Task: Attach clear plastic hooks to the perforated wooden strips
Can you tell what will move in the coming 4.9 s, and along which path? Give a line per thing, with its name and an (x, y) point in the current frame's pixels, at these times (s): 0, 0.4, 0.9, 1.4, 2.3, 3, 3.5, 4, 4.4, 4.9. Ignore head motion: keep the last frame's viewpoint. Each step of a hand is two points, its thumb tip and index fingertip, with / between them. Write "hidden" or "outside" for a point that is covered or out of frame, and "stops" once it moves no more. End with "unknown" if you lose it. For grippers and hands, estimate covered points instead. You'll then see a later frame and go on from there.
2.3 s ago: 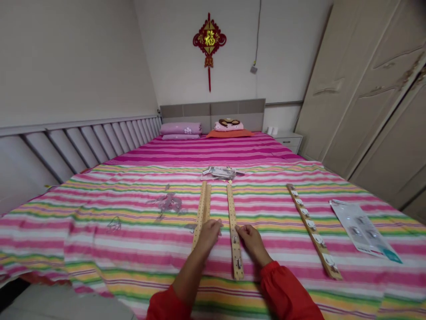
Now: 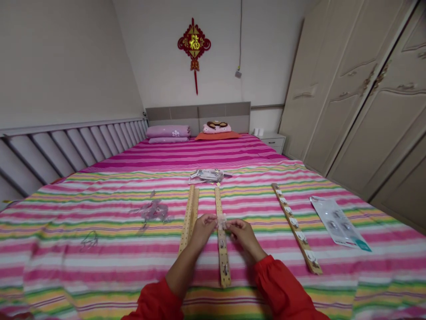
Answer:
right hand: (225, 223)/(226, 225) (224, 223)/(226, 223) (223, 224)/(225, 225) (223, 224)/(225, 225) (224, 222)/(220, 216) (228, 221)/(225, 224) (227, 221)/(225, 225) (197, 223)/(196, 225) (169, 233)/(161, 235) (173, 228)/(166, 231)

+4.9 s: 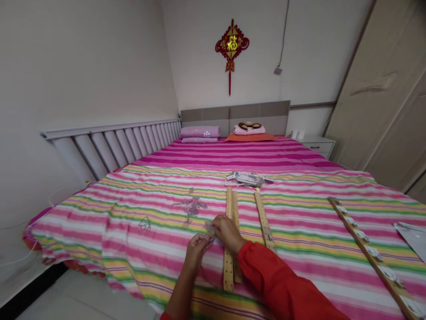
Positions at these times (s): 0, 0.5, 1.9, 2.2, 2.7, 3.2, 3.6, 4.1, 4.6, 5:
clear plastic hook: (210, 229) (229, 237) (248, 233) (263, 229) (270, 216) (265, 215) (265, 219) stops
left hand: (209, 236)/(207, 240) (212, 236)/(212, 236) (242, 233)/(242, 233) (260, 233)/(255, 226) (268, 214)/(263, 213) (262, 215)/(261, 215) (260, 216)/(260, 217) (261, 217)/(259, 217) (251, 211)/(249, 213) (196, 232)/(194, 235)
right hand: (217, 227)/(210, 228) (233, 234)/(235, 246) (249, 237)/(251, 245) (267, 228)/(268, 235) (274, 215)/(276, 221) (269, 213)/(272, 219) (268, 215)/(271, 220) (267, 215)/(269, 220) (276, 216)/(277, 223) (263, 221)/(264, 226)

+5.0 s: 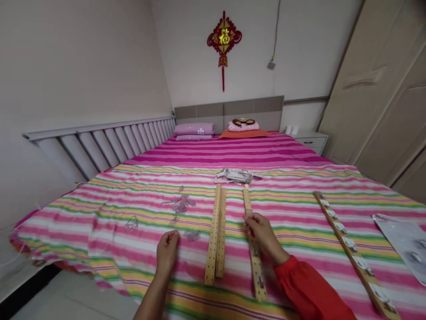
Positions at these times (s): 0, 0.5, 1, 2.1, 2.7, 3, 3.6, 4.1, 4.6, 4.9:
clear plastic hook: (192, 236) (189, 238) (193, 233) (213, 219) (219, 235) (226, 238) (241, 233) (250, 223) (253, 211) (250, 208)
clear plastic hook: hidden (187, 241) (189, 238) (196, 226) stops
left hand: (180, 230)/(179, 233) (186, 232)/(185, 236) (187, 235)/(186, 237) (193, 227)/(190, 228) (198, 221)/(198, 223) (218, 233)/(219, 238) (236, 232)/(233, 232) (250, 228)/(248, 225) (249, 207)/(249, 206) (249, 202)/(249, 201)
right hand: (245, 217)/(246, 222) (194, 243)/(192, 243) (196, 240)/(192, 241) (219, 220)/(219, 223) (227, 237)/(222, 240) (237, 248)/(229, 248) (255, 234)/(250, 229) (254, 226)/(254, 232) (259, 210)/(262, 215) (256, 203)/(259, 207)

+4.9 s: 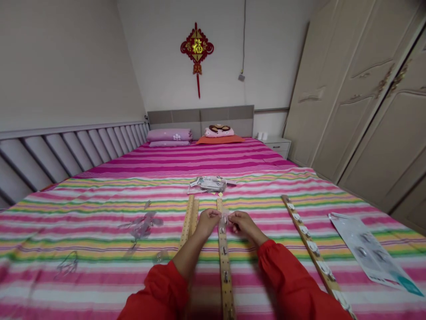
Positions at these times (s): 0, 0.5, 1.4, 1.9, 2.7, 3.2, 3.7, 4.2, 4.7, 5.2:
perforated wooden strip: (225, 258) (225, 258) (225, 258) (224, 253) (229, 282) (229, 287) stops
clear plastic hook: (160, 257) (160, 257) (160, 257) (160, 257) (160, 257) (160, 257) (159, 258) (175, 270) (198, 279) (209, 274)
left hand: (221, 216)/(221, 215) (218, 215)/(219, 214) (217, 216)/(216, 214) (218, 215)/(217, 221) (224, 248)/(224, 248) (151, 256)/(154, 248) (155, 260)/(156, 259) (161, 287)/(168, 274) (182, 301)/(191, 292) (193, 306)/(199, 283)
right hand: (227, 216)/(231, 221) (225, 214)/(227, 218) (224, 214)/(227, 219) (227, 210)/(228, 219) (230, 242)/(232, 257) (234, 248)/(232, 250) (235, 249)/(232, 251) (233, 253)/(236, 261) (199, 295)/(202, 303) (213, 284)/(216, 294)

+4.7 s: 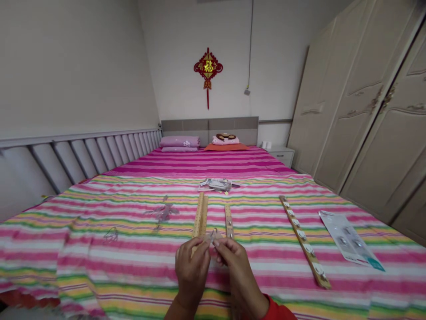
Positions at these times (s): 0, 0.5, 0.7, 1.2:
clear plastic hook: (212, 237) (219, 236) (219, 238) (226, 234)
left hand: (203, 248)/(209, 241) (210, 251)/(214, 237) (212, 244)/(217, 234) (222, 230)/(222, 231)
right hand: (215, 240)/(216, 249) (223, 238)/(225, 246) (225, 240)/(226, 249) (230, 232)/(234, 240)

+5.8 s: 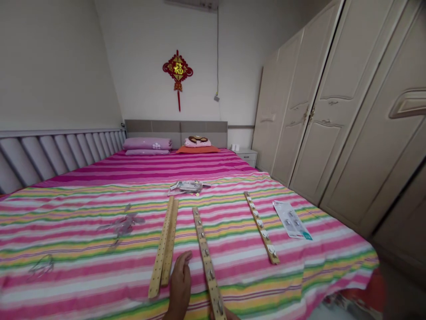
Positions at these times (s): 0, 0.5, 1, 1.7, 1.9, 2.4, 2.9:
perforated wooden strip: hidden (244, 233) (253, 228) stops
left hand: (189, 263)/(191, 253) (188, 262)/(190, 253) (188, 262)/(191, 253) (189, 263)/(191, 254) (189, 263)/(191, 253) (188, 264)/(193, 254) (159, 280)/(161, 269)

